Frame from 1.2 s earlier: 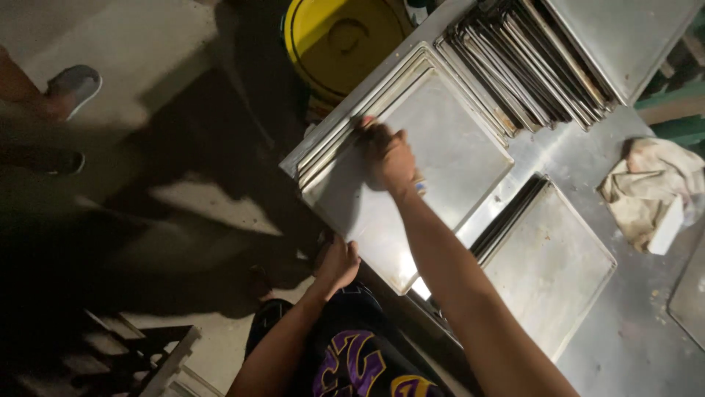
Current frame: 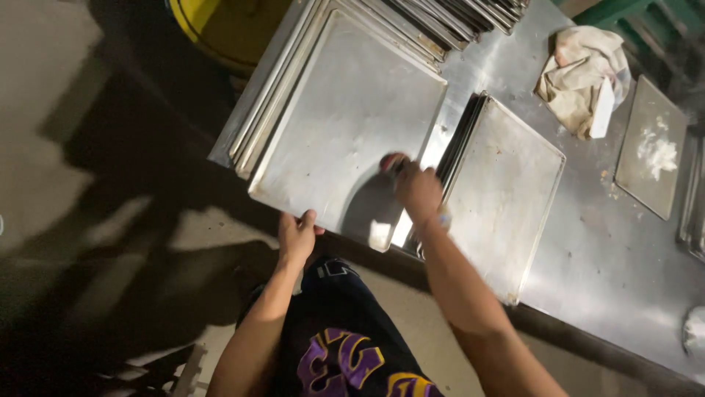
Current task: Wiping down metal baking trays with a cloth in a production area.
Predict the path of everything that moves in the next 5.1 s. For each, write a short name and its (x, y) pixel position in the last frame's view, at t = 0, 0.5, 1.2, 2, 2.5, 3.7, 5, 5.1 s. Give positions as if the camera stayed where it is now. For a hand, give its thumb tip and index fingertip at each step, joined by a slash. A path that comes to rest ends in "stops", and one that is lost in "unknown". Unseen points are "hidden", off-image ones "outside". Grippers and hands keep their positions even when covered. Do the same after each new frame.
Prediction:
rolled printed cloth with red edge: (414, 190) (456, 96) (357, 160) (340, 158) (414, 295) (373, 160) (343, 96) (365, 76)
metal baking tray: (348, 132) (344, 141) (355, 153) (345, 150) (355, 153) (321, 176) (320, 195) (322, 188)
left hand: (313, 212)/(305, 204) (317, 217)/(309, 210) (316, 220)/(300, 207) (306, 229)/(301, 220) (335, 258)/(366, 234) (292, 241)/(297, 229) (298, 260)/(297, 250) (299, 255)/(298, 242)
right hand: (404, 172)/(409, 165) (449, 88)/(455, 82) (351, 165)/(343, 140) (324, 157)/(327, 127) (436, 279)/(434, 268) (355, 162)/(370, 132) (338, 99)/(331, 69) (349, 75)/(347, 48)

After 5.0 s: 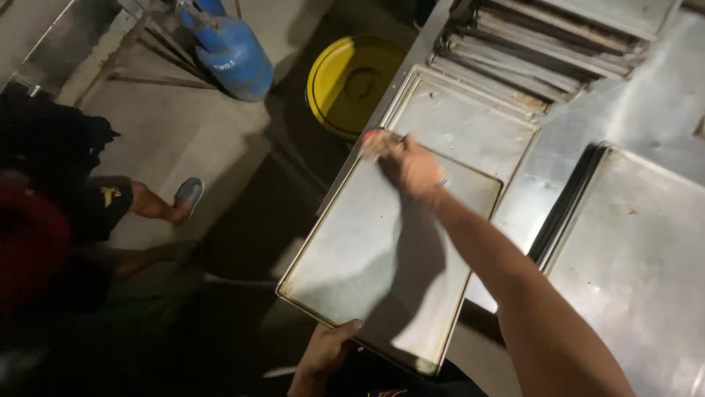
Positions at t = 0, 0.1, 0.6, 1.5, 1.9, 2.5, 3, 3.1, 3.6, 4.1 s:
rolled printed cloth with red edge: (401, 160) (422, 138) (383, 225) outside outside outside (501, 353) (469, 346) (463, 229) (390, 268)
metal baking tray: (391, 254) (393, 247) (381, 239) (490, 256) (615, 303) (625, 265) (642, 276) stops
metal baking tray: (460, 135) (460, 135) (460, 135) (460, 135) (460, 135) (460, 135) (460, 135) (460, 135) (423, 187) (425, 200)
left hand: (358, 323)/(360, 312) (357, 319)/(360, 304) (339, 281)/(349, 268) (432, 361)/(486, 363) outside/(591, 389) (562, 372)/(605, 360) (399, 292)/(405, 280) (389, 295)/(395, 284) (379, 270)/(381, 272) (374, 277)/(368, 264)
right hand: (396, 163)/(387, 138) (406, 140)/(401, 117) (367, 226)/(377, 199) outside/(520, 380) outside outside (546, 341)/(488, 302) (515, 332)/(460, 297) (450, 236)/(455, 231) (382, 274)/(382, 244)

